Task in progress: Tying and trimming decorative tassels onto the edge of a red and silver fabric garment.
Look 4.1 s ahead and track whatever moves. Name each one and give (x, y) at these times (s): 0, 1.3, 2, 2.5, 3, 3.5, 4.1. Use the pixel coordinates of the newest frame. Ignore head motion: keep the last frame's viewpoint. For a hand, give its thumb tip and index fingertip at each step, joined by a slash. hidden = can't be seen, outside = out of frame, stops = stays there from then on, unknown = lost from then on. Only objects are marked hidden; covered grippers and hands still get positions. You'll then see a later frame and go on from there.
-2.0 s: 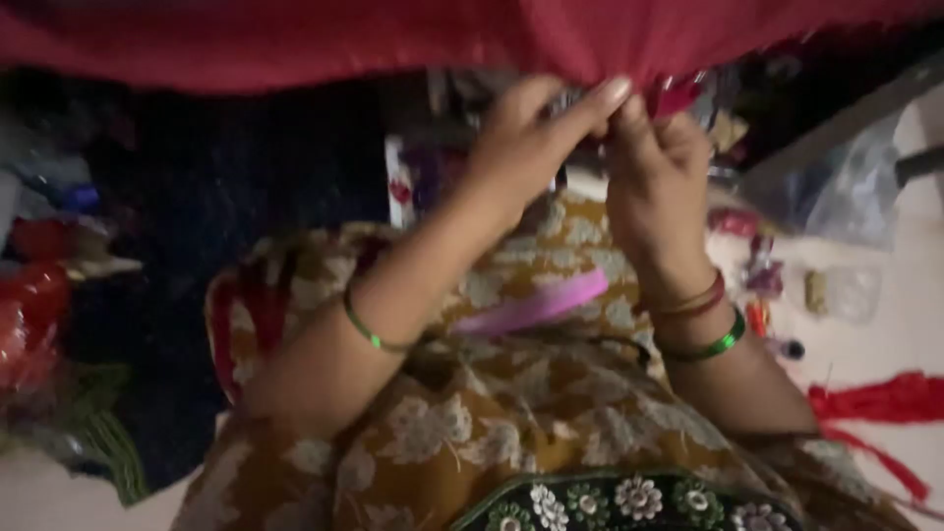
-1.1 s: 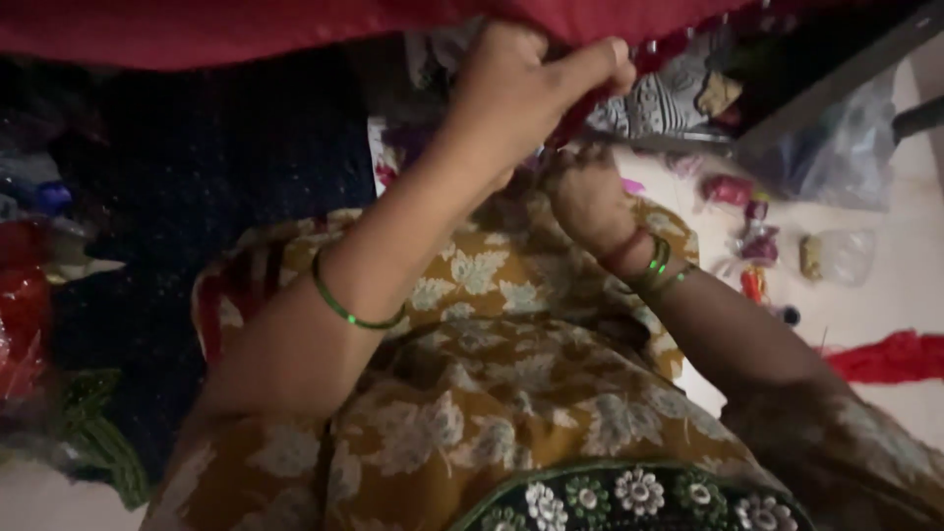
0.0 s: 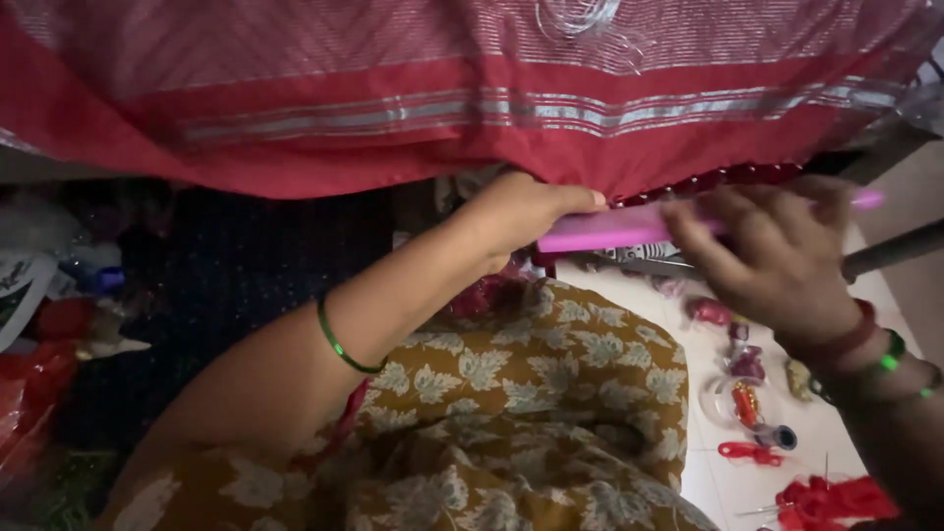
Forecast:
pink plastic comb: (693, 223) (514, 365) stops
red and silver saree: (479, 81) (475, 79) (480, 89) (477, 67) (444, 73) (447, 79) (459, 77)
silver thread strand: hidden hidden hidden hidden outside (627, 217) (672, 218)
red silk thread bundle with needle: (546, 260) (573, 240) (573, 260) hidden hidden hidden (570, 223)
left hand: (596, 202)/(596, 210) (574, 244)/(589, 250) (582, 231)/(578, 223) (597, 211)/(605, 218) (598, 214)/(598, 213) (596, 216)/(595, 228) (558, 195)/(570, 196)
right hand: (664, 260)/(668, 208) (620, 208)/(591, 214) (606, 205)/(586, 207) (612, 225)/(587, 230) outside (662, 232)/(656, 218) (835, 282)/(821, 280)

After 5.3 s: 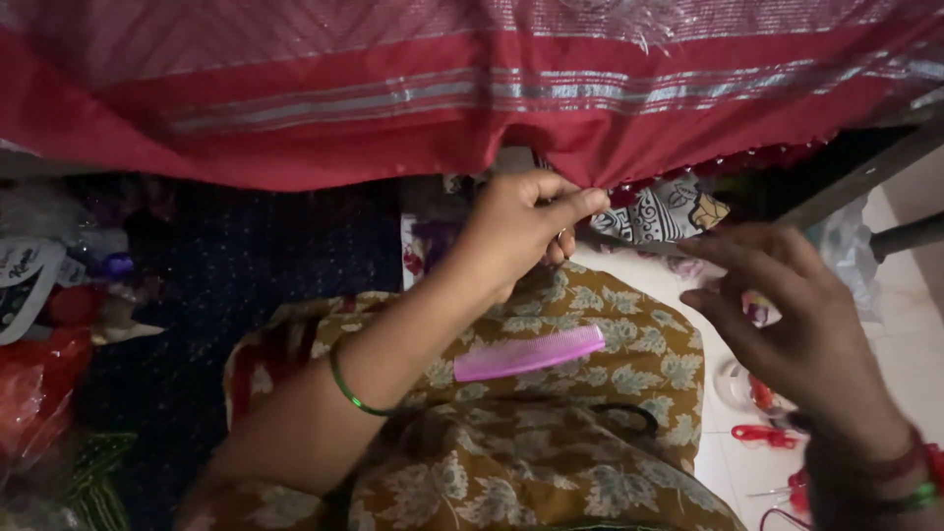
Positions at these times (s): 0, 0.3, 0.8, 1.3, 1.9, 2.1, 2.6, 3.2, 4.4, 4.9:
red and silver saree: (472, 66) (478, 68) (464, 45) (461, 37) (474, 45) (458, 42) (474, 48) (478, 56) (489, 50) (492, 48)
silver thread strand: (642, 229) (650, 217) (560, 185) (593, 186) (561, 180) (560, 172) (595, 217) (602, 196) (588, 192) (611, 214)
red silk thread bundle with needle: (594, 242) (595, 249) hidden hidden hidden hidden hidden hidden (580, 226) hidden
left hand: (599, 201)/(600, 207) (620, 226)/(605, 229) (573, 203)/(576, 186) (589, 198)/(591, 190) (572, 201)/(567, 192) (563, 208)/(561, 189) (577, 210)/(580, 195) (590, 205)/(586, 198) (578, 198)/(566, 194) (590, 219)/(595, 205)
right hand: (703, 295)/(708, 249) (697, 230)/(703, 213) (572, 195)/(558, 184) (607, 156)/(609, 141) (570, 178)/(545, 156) (588, 166)/(572, 157) (645, 257)/(605, 237) (621, 177)/(622, 173) (605, 198)/(605, 193) (631, 224)/(629, 209)

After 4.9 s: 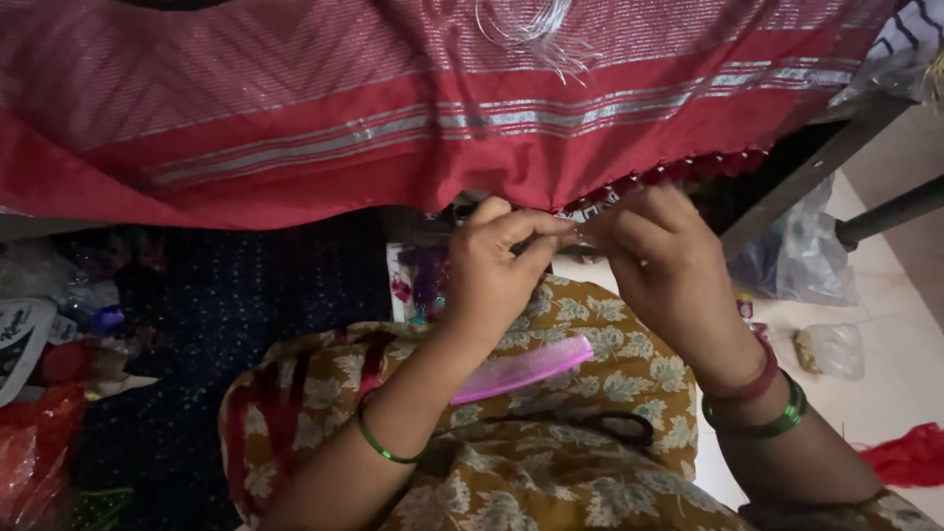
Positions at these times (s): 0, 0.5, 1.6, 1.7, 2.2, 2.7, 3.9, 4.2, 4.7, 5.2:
red and silver saree: (450, 86) (436, 89) (449, 89) (444, 89) (427, 89) (419, 88) (421, 89) (431, 87) (436, 94) (438, 74)
silver thread strand: (578, 230) (541, 217) (572, 222) (584, 227) (552, 216) (565, 216) (562, 223) (566, 221) (571, 219) (552, 237)
red silk thread bundle with needle: hidden hidden (556, 229) hidden hidden hidden (547, 251) stops
left hand: (559, 236)/(562, 223) (545, 231)/(543, 224) (547, 262)/(555, 241) (548, 236)/(590, 201) (535, 215)/(521, 215) (534, 214)/(536, 216) (553, 229)/(543, 225) (556, 236)/(550, 229) (530, 217)/(523, 214) (544, 237)/(538, 233)
right hand: (597, 238)/(593, 224) (561, 240)/(548, 215) (581, 237)/(579, 232) (584, 235)/(578, 227) (586, 225)/(572, 209) (588, 228)/(576, 212) (581, 227)/(579, 209) (639, 201)/(645, 192) (618, 228)/(629, 228) (571, 250)/(575, 246)

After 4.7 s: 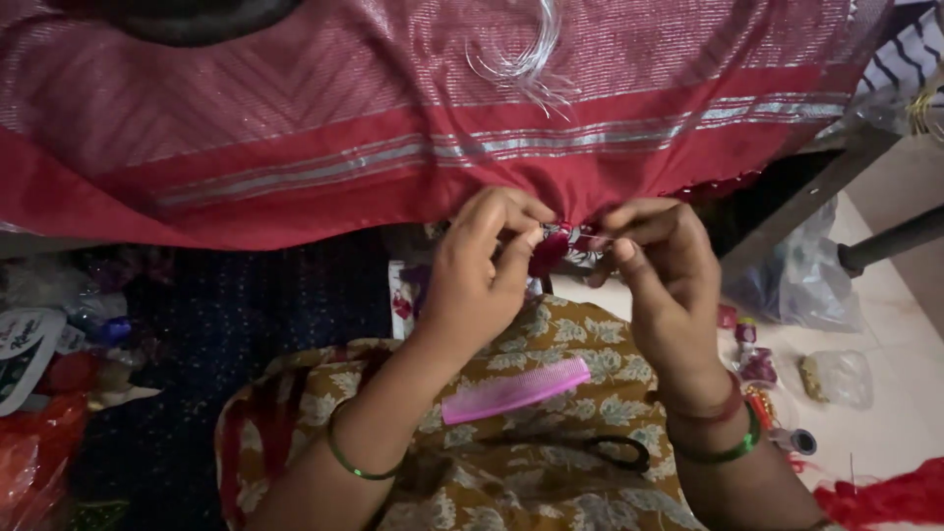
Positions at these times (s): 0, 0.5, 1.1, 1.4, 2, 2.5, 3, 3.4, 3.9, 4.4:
black-handled scissors: (602, 450) (602, 450) (585, 468) (699, 493) (659, 317) (741, 305) (673, 254) (663, 245) (649, 405) (608, 460)
red and silver saree: (440, 112) (444, 93) (468, 115) (471, 104) (425, 117) (451, 111) (423, 118) (426, 118) stops
silver thread strand: (572, 233) (554, 250) (557, 202) (553, 198) (533, 214) hidden hidden hidden hidden hidden
red silk thread bundle with needle: (549, 255) (549, 255) hidden hidden hidden (546, 223) (539, 248) (539, 251) (499, 278) (485, 289)
left hand: (533, 230)/(525, 227) (547, 250)/(541, 246) (558, 208)/(551, 208) (552, 209)/(546, 211) (518, 227)/(517, 229) (558, 185)/(569, 185) (537, 229)/(552, 232) (538, 231)/(551, 234) (497, 258)/(507, 258) (468, 269)/(482, 271)
right hand: (619, 243)/(629, 243) (573, 263)/(577, 259) (625, 506)/(603, 470) outside/(702, 514) (691, 377)/(706, 369) (765, 374)/(781, 330) (725, 300)/(732, 260) (711, 295)/(721, 256) (689, 453)/(659, 416) (516, 344)/(513, 290)

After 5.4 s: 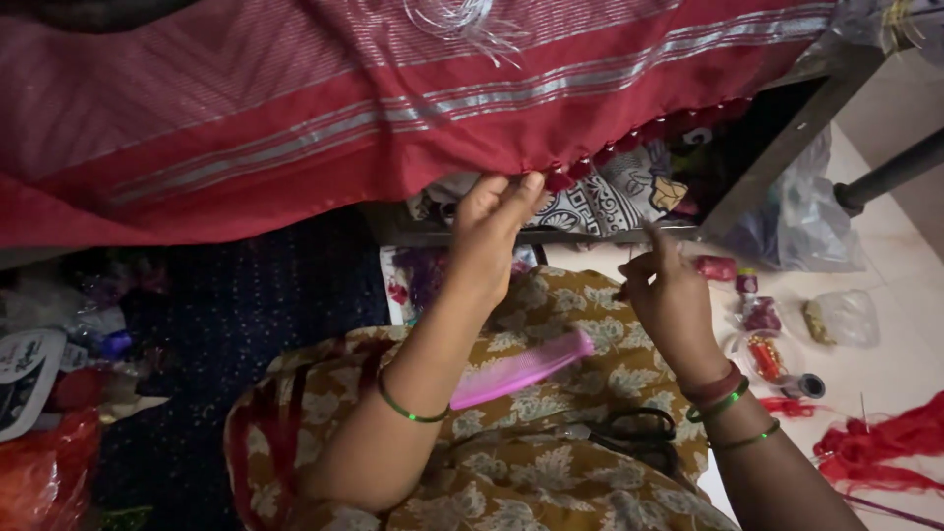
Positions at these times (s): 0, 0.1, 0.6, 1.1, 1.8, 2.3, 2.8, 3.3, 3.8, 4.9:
red and silver saree: (406, 86) (406, 84) (407, 90) (390, 95) (397, 104) (403, 109) (400, 109) (406, 105) (396, 104) (410, 94)
red silk thread bundle with needle: (625, 288) (607, 296) (529, 249) (535, 253) (544, 251) (554, 239) (551, 198) (545, 230) (524, 216) (558, 230)
left hand: (531, 180)/(539, 182) (505, 178)/(512, 187) (503, 205)/(511, 209) (506, 216)/(515, 220) (531, 222)/(539, 210) (531, 207)/(548, 205) (535, 195)/(555, 211) (533, 226)/(542, 224) (516, 216)/(528, 226) (531, 218)/(539, 214)
right hand: (630, 270)/(642, 223) (615, 266)/(621, 250) (546, 218)/(530, 215) (549, 233)/(530, 224) (572, 237)/(588, 225) (574, 202)/(585, 200) (612, 150)/(621, 145) (583, 299)/(605, 269) (546, 189)/(527, 209) (585, 269)/(566, 275)

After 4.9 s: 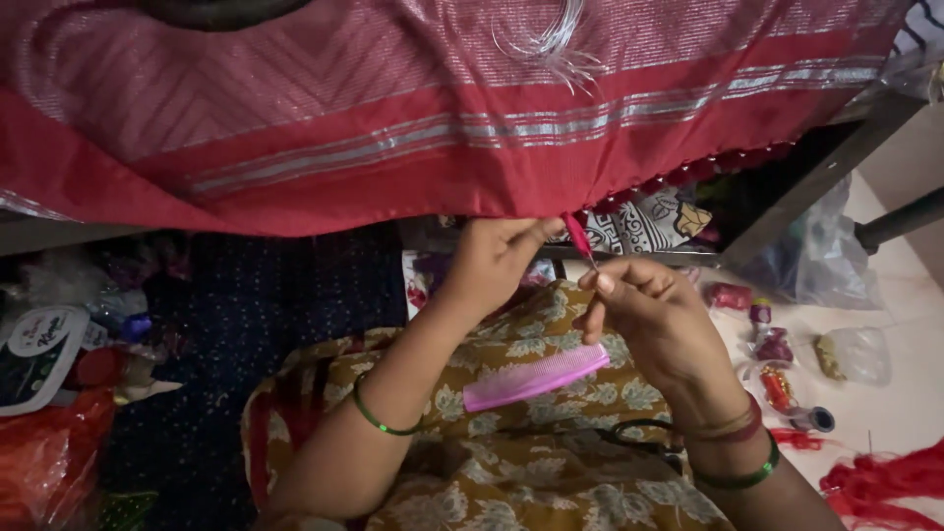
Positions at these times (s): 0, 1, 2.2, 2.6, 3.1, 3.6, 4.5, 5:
pink plastic comb: (537, 378) (537, 378) (647, 287) (655, 322) (545, 419) stops
red and silver saree: (454, 97) (435, 161) (470, 109) (464, 106) (454, 98) (446, 110) (476, 95) (464, 101)
red silk thread bundle with needle: (580, 239) hidden (561, 241) (547, 237) (550, 225) hidden hidden hidden
left hand: (554, 226)/(561, 222) (556, 213)/(550, 210) (569, 212)/(569, 222) (562, 210)/(570, 226) (549, 237)/(564, 239) (424, 225)/(426, 214) (550, 216)/(550, 220) (567, 217)/(573, 221)
right hand: (605, 279)/(585, 283) (567, 227)/(560, 221) (676, 270)/(656, 254) (657, 310)/(641, 293) (585, 270)/(577, 245) (583, 201)/(568, 227) (579, 219)/(555, 240) (602, 227)/(592, 235)

